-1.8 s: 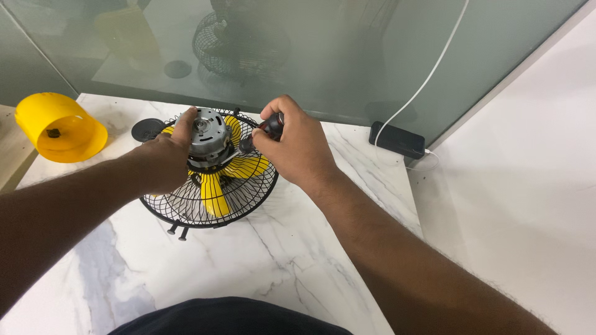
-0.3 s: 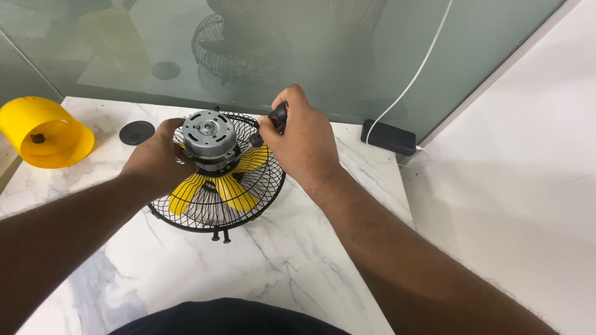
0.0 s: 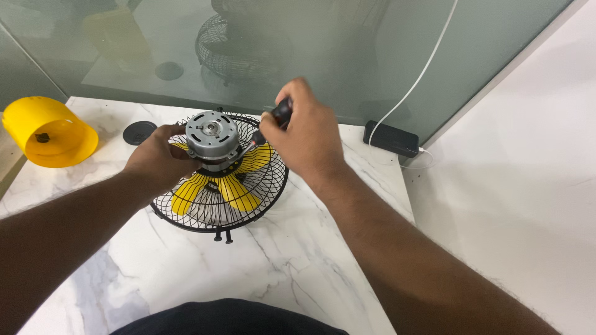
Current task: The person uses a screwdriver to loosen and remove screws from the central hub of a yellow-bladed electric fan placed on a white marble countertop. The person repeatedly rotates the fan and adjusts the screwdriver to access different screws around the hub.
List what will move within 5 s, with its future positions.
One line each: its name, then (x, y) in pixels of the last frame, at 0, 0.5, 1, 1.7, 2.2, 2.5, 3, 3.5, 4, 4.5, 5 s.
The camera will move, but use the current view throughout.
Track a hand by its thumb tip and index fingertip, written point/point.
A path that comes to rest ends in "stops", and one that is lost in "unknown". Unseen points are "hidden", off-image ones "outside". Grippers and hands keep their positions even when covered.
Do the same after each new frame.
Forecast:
yellow-bladed fan with black cage and motor: (218, 170) (217, 171) (216, 171) (197, 171) (210, 172) (210, 172) (221, 171) stops
black and red screwdriver: (265, 130) (272, 110) (279, 113) (285, 107) (282, 108) (277, 114) (275, 112) (272, 112) (277, 115) (267, 123) (262, 119)
left hand: (198, 169)/(180, 135) (197, 166)/(184, 137) (203, 169)/(213, 106) (200, 170)/(177, 111) (218, 177)/(188, 122) (213, 175)/(211, 106) (232, 168)/(209, 111) (232, 172)/(219, 110) (223, 172)/(217, 113) (224, 172)/(218, 113) (230, 171)/(217, 114)
right hand: (268, 116)/(282, 102) (280, 83)/(301, 69) (290, 88)/(308, 76) (299, 82)/(319, 72) (295, 86)/(313, 76) (288, 90)/(306, 77) (283, 88)/(306, 72) (276, 91)/(298, 69) (286, 92)/(305, 69) (266, 104)/(287, 83) (255, 105)/(285, 74)

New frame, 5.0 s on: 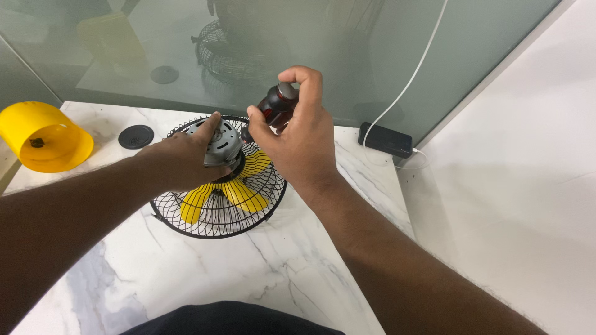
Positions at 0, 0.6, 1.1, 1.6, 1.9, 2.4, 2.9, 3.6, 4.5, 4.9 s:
yellow-bladed fan with black cage and motor: (218, 175) (220, 175) (227, 173) (229, 174) (231, 175) (231, 174) (229, 175) (216, 172) stops
black and red screwdriver: (260, 122) (267, 122) (277, 117) (290, 119) (284, 124) (284, 122) (284, 124) (274, 118) (271, 120) (269, 115)
left hand: (228, 173)/(214, 117) (232, 173)/(212, 117) (245, 167)/(216, 116) (243, 175)/(221, 121) (238, 177)/(230, 114) (233, 176)/(229, 116) (233, 177)/(227, 118) (229, 170)/(194, 117) (226, 173)/(200, 114) (226, 173)/(201, 115)
right hand: (252, 108)/(282, 78) (261, 108)/(286, 82) (274, 102)/(298, 75) (292, 99)/(314, 74) (285, 108)/(307, 83) (285, 105)/(307, 80) (285, 107)/(309, 82) (276, 104)/(301, 80) (272, 106)/(297, 84) (268, 104)/(293, 79)

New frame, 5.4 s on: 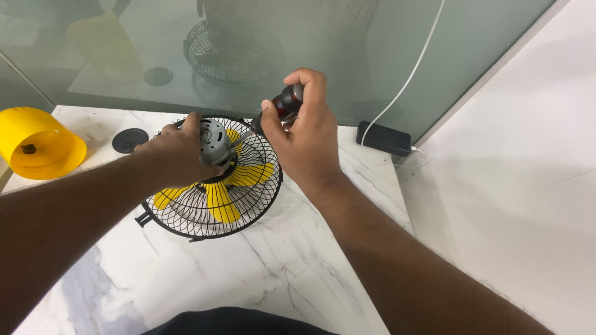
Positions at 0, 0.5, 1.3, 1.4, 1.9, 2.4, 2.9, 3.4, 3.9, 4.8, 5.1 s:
black and red screwdriver: (266, 117) (267, 117) (266, 105) (267, 106) (268, 105) (266, 102) (268, 108) (259, 132) (270, 104) (261, 106) (259, 110)
right hand: (265, 105)/(290, 80) (265, 100)/(293, 76) (292, 73)/(301, 49) (286, 76)/(293, 56) (284, 78)/(292, 55) (288, 60)/(295, 54) (289, 65)/(296, 60) (278, 99)/(279, 83) (305, 65)/(313, 55) (258, 91)/(279, 72) (256, 94)/(275, 76)

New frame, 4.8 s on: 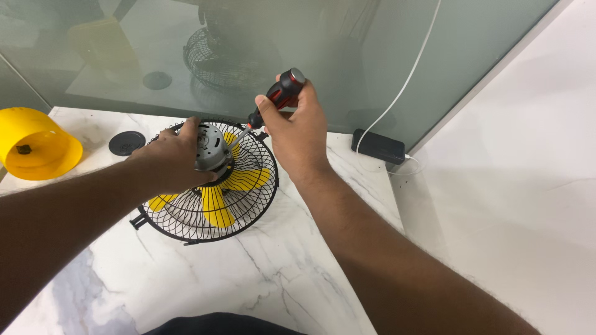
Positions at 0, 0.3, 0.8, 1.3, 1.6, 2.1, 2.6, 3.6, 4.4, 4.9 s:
left hand: (215, 180)/(192, 118) (215, 180)/(192, 119) (214, 180)/(190, 118) (213, 182)/(192, 117) (210, 180)/(180, 122) (203, 180)/(177, 126) (203, 182)/(175, 139) (225, 166)/(224, 131) (227, 165)/(229, 144) (228, 165)/(230, 144)
right hand: (260, 97)/(280, 80) (258, 100)/(276, 83) (262, 103)/(280, 87) (267, 103)/(285, 89) (265, 101)/(284, 87) (255, 103)/(275, 88) (257, 103)/(276, 89) (255, 112)/(276, 71) stops

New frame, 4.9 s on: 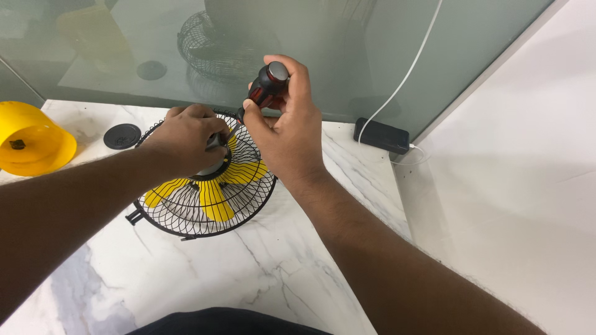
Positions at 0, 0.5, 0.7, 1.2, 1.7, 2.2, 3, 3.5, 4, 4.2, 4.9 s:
black and red screwdriver: (251, 105) (251, 106) (247, 99) (237, 93) (239, 93) (231, 88) (233, 89) stops
left hand: (224, 158)/(226, 136) (225, 157)/(225, 138) (225, 158)/(227, 136) (227, 150)/(222, 138) (227, 155)/(227, 134) (234, 140)/(228, 134) stops
right hand: (250, 103)/(270, 59) (248, 101)/(268, 57) (242, 98)/(259, 48) (235, 95)/(243, 28) (235, 72)/(258, 45) (240, 80)/(239, 61) (227, 163)/(228, 166) (231, 161)/(236, 156) (232, 160)/(234, 161) (232, 162)/(233, 164) (228, 166)/(232, 164)

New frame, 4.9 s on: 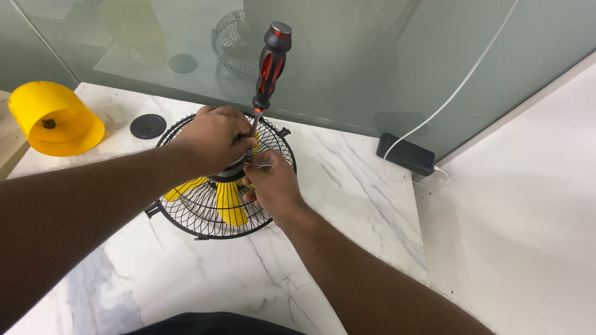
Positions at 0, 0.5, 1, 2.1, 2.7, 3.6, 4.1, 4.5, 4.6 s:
black and red screwdriver: (263, 93) (263, 94) (261, 94) (261, 95) (273, 92) (276, 100) (285, 109) (291, 128) (289, 133)
left hand: (254, 144)/(246, 138) (254, 144)/(246, 142) (254, 147)/(245, 142) (253, 145)/(245, 141) (249, 144)/(250, 134) (240, 167)/(253, 132) (231, 167)/(250, 130) (234, 163)/(247, 121) (232, 164)/(234, 102)
right hand: (248, 165)/(251, 163) (248, 166)/(253, 161) (247, 169)/(258, 152) (249, 162)/(251, 169) (256, 115)/(268, 117) (267, 86)/(293, 70) (272, 89)/(288, 87) (284, 109)/(297, 115) (279, 117)/(290, 124)

